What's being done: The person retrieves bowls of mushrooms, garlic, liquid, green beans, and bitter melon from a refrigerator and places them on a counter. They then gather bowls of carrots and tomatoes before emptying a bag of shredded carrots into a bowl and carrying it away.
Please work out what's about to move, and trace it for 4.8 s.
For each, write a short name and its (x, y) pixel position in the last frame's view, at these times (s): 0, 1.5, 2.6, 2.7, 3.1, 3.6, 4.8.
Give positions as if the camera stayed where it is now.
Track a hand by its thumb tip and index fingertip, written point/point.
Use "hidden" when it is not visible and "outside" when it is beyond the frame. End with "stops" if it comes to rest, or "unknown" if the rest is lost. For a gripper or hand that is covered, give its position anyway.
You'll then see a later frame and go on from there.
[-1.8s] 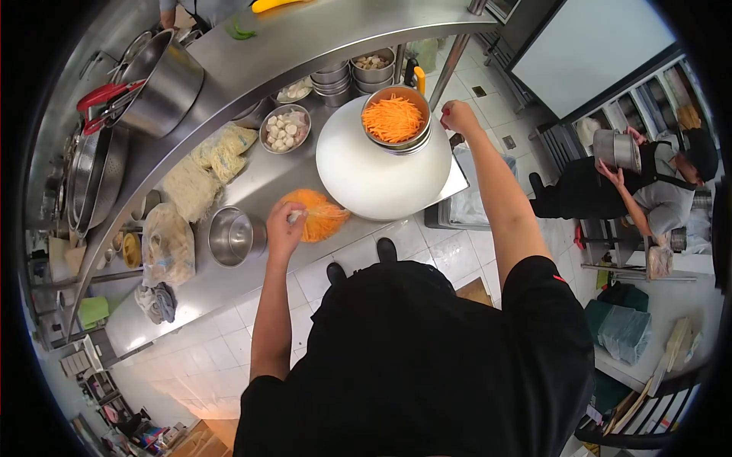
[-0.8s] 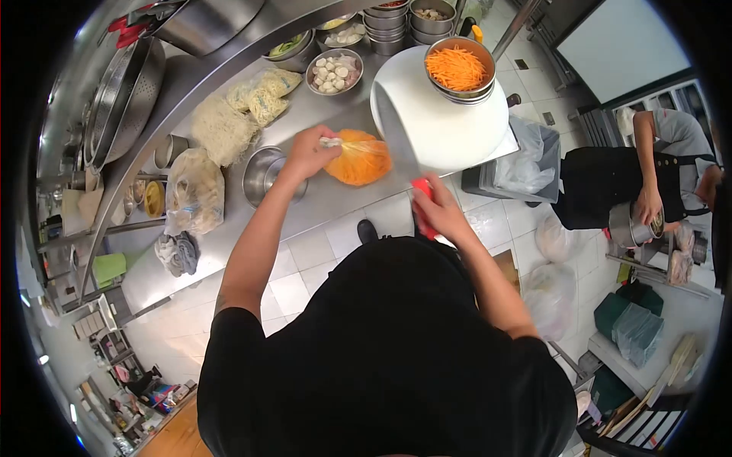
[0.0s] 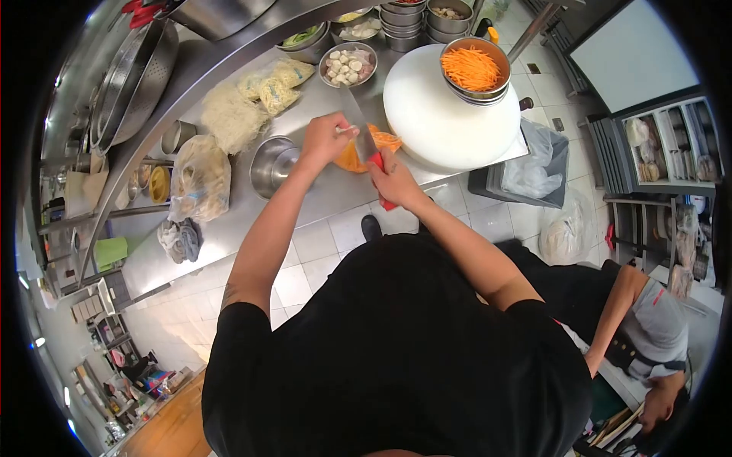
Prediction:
red-handled knife: (366, 143) (445, 104) stops
plastic bag of shredded carrots: (359, 151) (350, 155) (306, 125) (270, 127) (263, 170) (256, 176) (256, 169)
left hand: (356, 130)/(344, 129) (332, 127)/(322, 121) (284, 111)/(281, 98) (247, 121)/(240, 101) (256, 189)/(232, 159) (255, 181)/(251, 177) (259, 168)/(259, 152)
right hand: (370, 166)/(376, 165) (391, 176)/(393, 165) (340, 119)/(333, 117) (309, 117)/(303, 112) (296, 162)/(279, 156) (279, 172)/(274, 164) (267, 163)/(267, 151)

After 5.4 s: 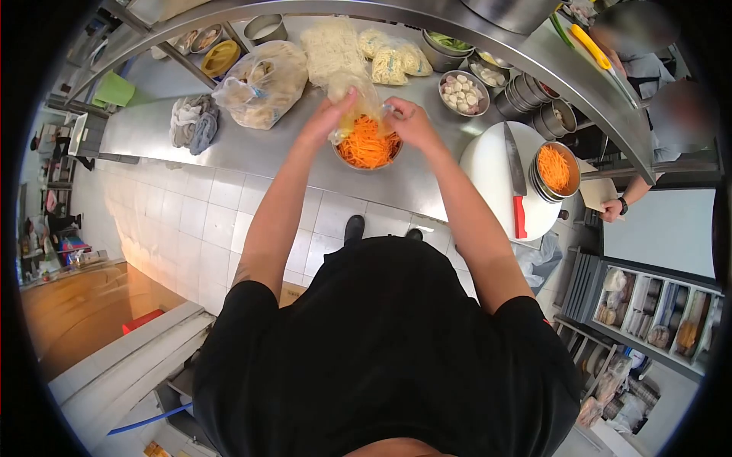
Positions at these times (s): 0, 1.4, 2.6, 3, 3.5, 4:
plastic bag of shredded carrots: (353, 103) (586, 256) hidden (528, 257) stops
steel bowl of shredded carrots: (557, 168) (557, 168) (478, 116) (380, 113) (365, 129) (365, 129)
left hand: (357, 91)/(358, 93) (482, 178)/(491, 160) (376, 159)/(371, 137) (367, 158)/(374, 148) (333, 122)/(324, 113) (319, 124)/(318, 121)
right hand: (385, 115)/(385, 106) (587, 258)/(586, 256) (507, 128)/(509, 134) (414, 112)/(418, 117) (462, 149)/(464, 147) (562, 189)/(562, 186)

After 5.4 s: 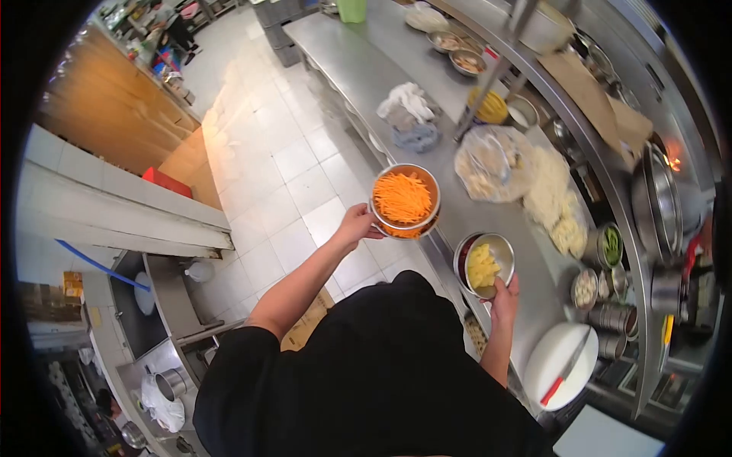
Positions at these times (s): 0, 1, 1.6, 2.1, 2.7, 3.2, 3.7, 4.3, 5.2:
deep steel pot: (409, 222) (226, 140) (221, 60) (224, 34) (239, 27) (242, 19) stops
steel bowl of shredded carrots: (404, 197) (214, 141) (207, 62) (214, 35) (230, 25) (238, 14) stops
stacked steel bowls with yellow chunks: (486, 264) (352, 55) (316, 27) (312, 20) (284, 27) stops
left hand: (379, 215)/(381, 215) (219, 159)/(220, 160) (210, 73)/(213, 74) (210, 46)/(213, 48) (225, 33)/(228, 35) (231, 21)/(234, 22) (234, 13)/(238, 14) (232, 15)/(237, 16) (230, 18)/(236, 18)
right hand: (498, 277)/(503, 264) (354, 58)/(362, 56) (319, 24)/(323, 25) (314, 17)/(319, 19) (292, 15)/(302, 21) (265, 20)/(277, 27) (196, 60)/(202, 68) (176, 80)/(181, 86) (178, 83)/(184, 85)

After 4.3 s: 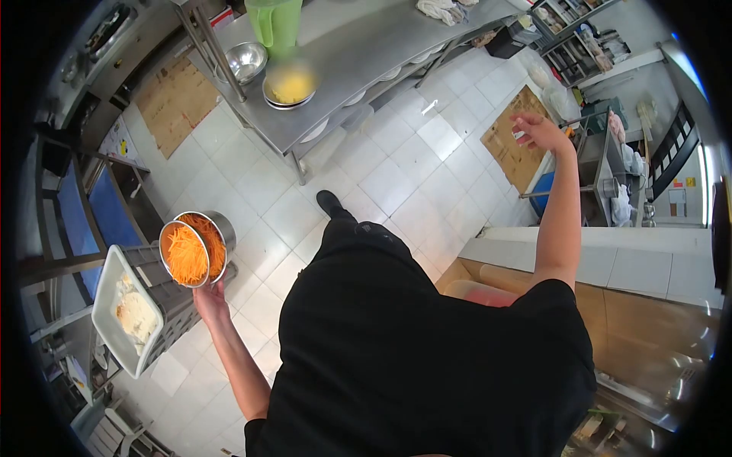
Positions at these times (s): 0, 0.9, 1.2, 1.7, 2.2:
deep steel pot: (213, 239) (213, 246) (220, 252) (272, 257) (366, 204)
steel bowl of shredded carrots: (184, 254) (185, 260) (189, 265) (241, 269) (344, 215)
left hand: (199, 275)/(199, 266) (206, 282)/(203, 271) (211, 285)/(212, 274) (264, 291)/(267, 279) (367, 240)/(364, 228)
right hand: (518, 119)/(511, 119) (518, 117)/(509, 113) (539, 147)/(529, 138) (554, 160)/(545, 151) (565, 200)/(559, 199)

